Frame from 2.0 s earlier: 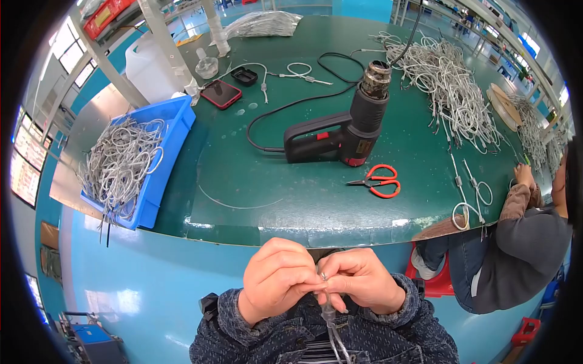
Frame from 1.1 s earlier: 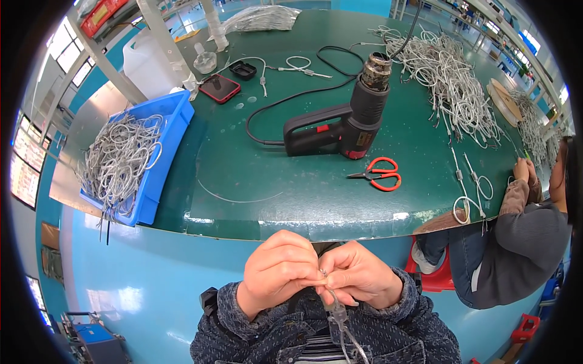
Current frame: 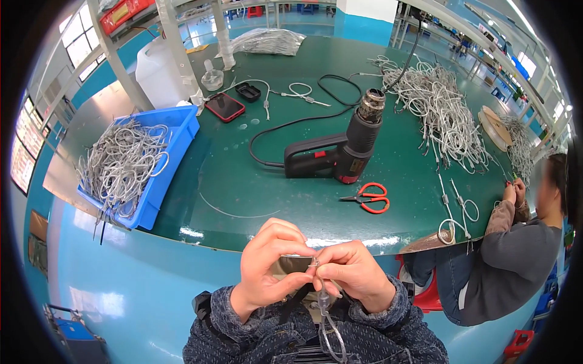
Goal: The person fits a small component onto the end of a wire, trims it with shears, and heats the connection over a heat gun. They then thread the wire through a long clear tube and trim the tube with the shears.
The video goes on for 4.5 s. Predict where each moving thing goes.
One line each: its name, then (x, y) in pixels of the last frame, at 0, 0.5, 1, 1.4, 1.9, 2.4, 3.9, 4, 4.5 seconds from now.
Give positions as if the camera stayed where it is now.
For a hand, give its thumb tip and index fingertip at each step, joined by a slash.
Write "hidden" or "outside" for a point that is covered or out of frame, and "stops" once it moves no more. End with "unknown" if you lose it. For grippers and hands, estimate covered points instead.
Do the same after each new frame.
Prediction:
grey looped cable with connector: (324, 300) (335, 284) (335, 282) (334, 282) (336, 284) (321, 270) (312, 244) (312, 245) (312, 249)
left hand: (320, 278)/(311, 251) (310, 256)/(311, 238) (312, 249)/(314, 244) (310, 249)/(312, 247) (317, 258)/(315, 254) (315, 252)/(309, 245) (304, 249)/(301, 244) (305, 250)/(302, 247) (311, 256)/(307, 248)
right hand: (318, 267)/(309, 273) (322, 255)/(307, 260) (322, 256)/(312, 263) (320, 258)/(315, 266) (319, 258)/(317, 264) (324, 248)/(317, 242) (317, 245)/(325, 238) (316, 246)/(324, 239) (318, 251)/(325, 244)

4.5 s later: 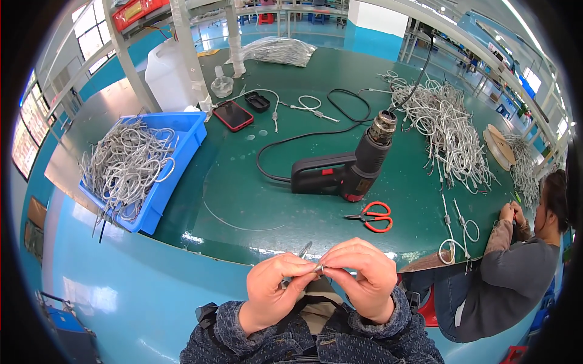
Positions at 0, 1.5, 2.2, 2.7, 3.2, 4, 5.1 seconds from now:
right hand: (322, 270)/(330, 263) (319, 266)/(326, 258) (327, 268)/(332, 264) (323, 265)/(327, 259) (325, 264)/(331, 260) (328, 274)/(332, 267) (338, 266)/(332, 259)

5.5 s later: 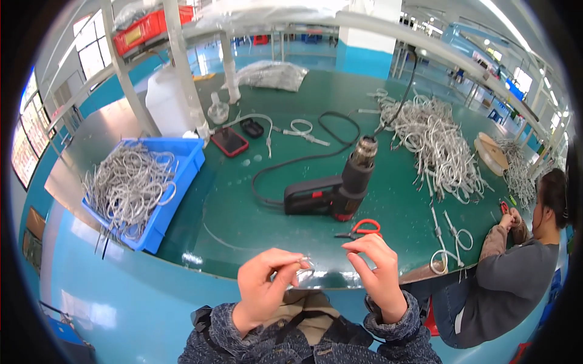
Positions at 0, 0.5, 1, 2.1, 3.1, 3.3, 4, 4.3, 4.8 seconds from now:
grey looped cable with connector: (305, 265) (323, 183) (346, 146) (350, 149) (349, 179) (350, 181) (353, 184) stops
red-handled shears: (359, 232) (357, 236) (358, 239) (356, 238) (390, 201) (388, 204) (386, 207) stops
left hand: (294, 263)/(296, 258) (332, 157)/(334, 151) (342, 147)/(341, 142) (342, 152)/(344, 144) (341, 184)/(349, 172) (343, 185)/(352, 174) (346, 188)/(355, 175) (346, 189)/(356, 175) (350, 189)/(354, 179)
right hand: (350, 259)/(346, 249) (366, 250)/(361, 237) (362, 247)/(358, 231) (364, 247)/(356, 232) (377, 216)/(376, 185) (375, 220)/(373, 188) (371, 219)/(367, 188) (369, 222)/(364, 192) (363, 220)/(362, 191)

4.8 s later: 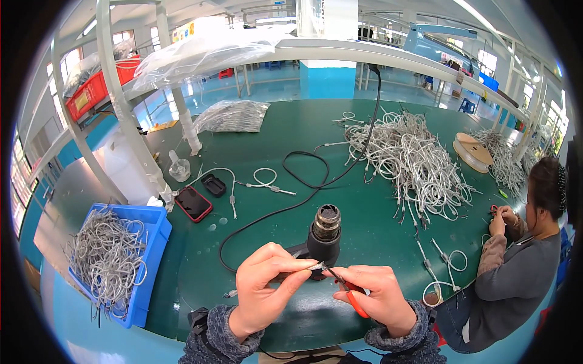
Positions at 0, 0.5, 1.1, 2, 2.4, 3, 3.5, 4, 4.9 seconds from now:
red-handled shears: (349, 288) (348, 288) (360, 280) (357, 286) (354, 286) (356, 288) (356, 286) stops
right hand: (331, 297)/(326, 269) (331, 298)/(327, 270) (352, 292)/(342, 268) stops

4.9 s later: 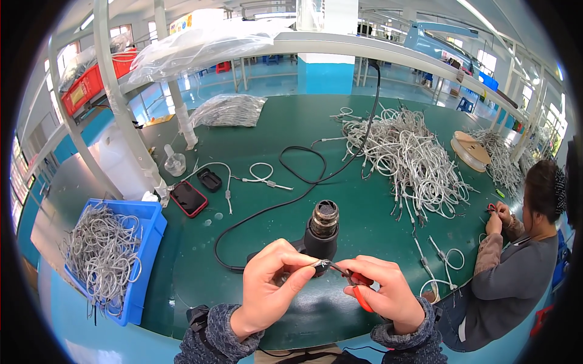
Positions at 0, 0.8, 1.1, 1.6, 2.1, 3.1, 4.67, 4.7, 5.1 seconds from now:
red-handled shears: (353, 280) (355, 281) (362, 278) (357, 278) (350, 281) (353, 268) (368, 296) (366, 296) (349, 296)
left hand: (316, 272)/(313, 264) (314, 273)/(316, 265) (314, 271)/(314, 265) (316, 274)/(317, 267) (315, 273)/(314, 268) (306, 266)/(309, 266) (317, 274)/(315, 268) stops
right hand: (345, 290)/(335, 264) (349, 289)/(338, 262) (361, 286)/(342, 264) (362, 283)/(340, 261) (349, 286)/(333, 262) (358, 272)/(347, 247) (340, 299)/(351, 280) (338, 302)/(350, 283) (321, 304)/(330, 293)

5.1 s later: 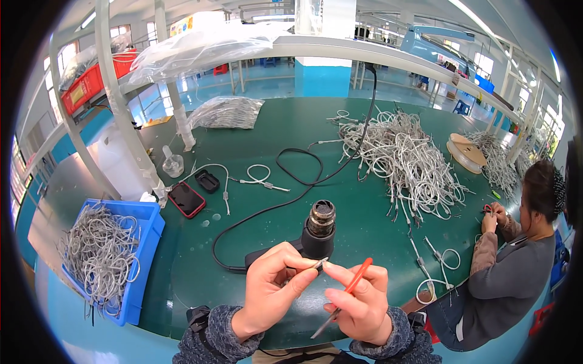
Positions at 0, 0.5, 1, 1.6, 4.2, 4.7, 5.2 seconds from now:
grey looped cable with connector: (318, 264) (314, 259) (293, 218) (300, 209) hidden (305, 210) (305, 210)
red-handled shears: (346, 293) (365, 278) (365, 258) (356, 262) stops
left hand: (315, 272)/(314, 267) (309, 267)/(313, 260) (287, 224)/(292, 220) (297, 212)/(298, 206) unknown
right hand: (319, 301)/(327, 290) (343, 282)/(343, 271) (359, 263)/(357, 238) (356, 265)/(356, 244) stops

